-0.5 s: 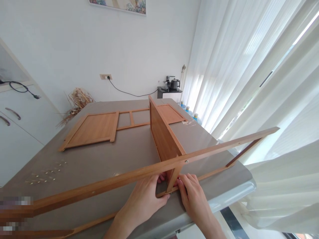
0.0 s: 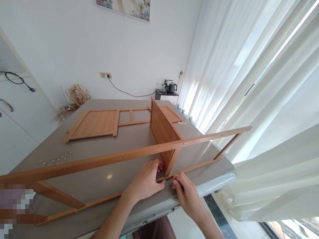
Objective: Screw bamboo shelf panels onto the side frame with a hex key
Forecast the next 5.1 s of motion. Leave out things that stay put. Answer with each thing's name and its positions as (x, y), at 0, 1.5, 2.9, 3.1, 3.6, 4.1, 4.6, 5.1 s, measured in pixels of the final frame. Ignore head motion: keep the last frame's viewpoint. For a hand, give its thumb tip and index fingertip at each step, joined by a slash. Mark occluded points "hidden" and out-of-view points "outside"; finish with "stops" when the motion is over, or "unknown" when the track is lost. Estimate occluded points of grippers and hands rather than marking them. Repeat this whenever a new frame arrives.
long bamboo side frame: (147, 151) (136, 147) (135, 147) (135, 148) (137, 147) (137, 147) (134, 148) (132, 148)
small metal hex key: (173, 179) (167, 185) (170, 185) (169, 185) (167, 187) (168, 185) (170, 185) (171, 183)
right hand: (176, 181)/(175, 189) (170, 188)/(166, 194) (173, 185)/(172, 190) (172, 184)/(171, 190) (170, 187)/(167, 192) (172, 184)/(172, 190) (173, 183)/(175, 183) (176, 181)/(174, 179)

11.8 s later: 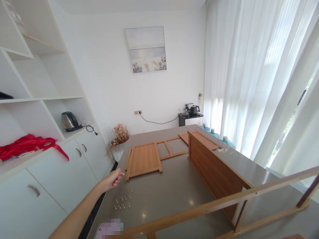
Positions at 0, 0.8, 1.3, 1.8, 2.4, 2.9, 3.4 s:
bamboo shelf panel: (144, 159) (145, 140) (185, 93) (238, 116) (258, 150) (264, 145) (294, 152)

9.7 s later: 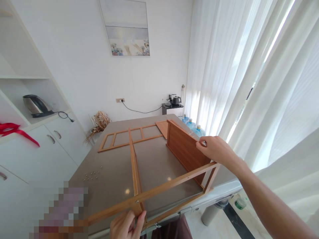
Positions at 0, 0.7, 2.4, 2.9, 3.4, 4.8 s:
long bamboo side frame: (112, 210) (114, 205) (114, 201) (118, 198) (116, 198) (124, 200)
bamboo shelf panel: (135, 165) (138, 161) (140, 159) stops
bamboo shelf panel: (185, 149) (192, 145) (191, 142) (191, 142) (192, 142) (192, 150)
left hand: (140, 211)/(137, 226) (146, 206)/(139, 226) (154, 211)/(148, 214) (150, 212)/(147, 214) (121, 187)/(127, 186) (156, 191)/(149, 179)
right hand: (198, 143)/(203, 150) (202, 137)/(205, 142) (200, 136)/(204, 139) (202, 135)/(205, 138) (202, 135)/(206, 139) (210, 147)/(217, 153)

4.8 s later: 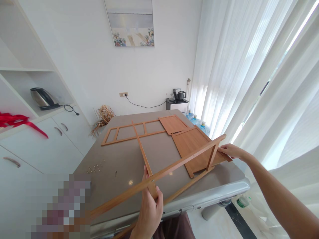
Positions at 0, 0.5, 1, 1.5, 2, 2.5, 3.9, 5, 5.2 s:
long bamboo side frame: (125, 196) (125, 190) (125, 184) (129, 183) (130, 183) (132, 182) (124, 188) (126, 184) (124, 183)
bamboo shelf panel: (143, 153) (146, 151) (149, 149) (151, 148) (154, 149) (154, 149) (149, 150) stops

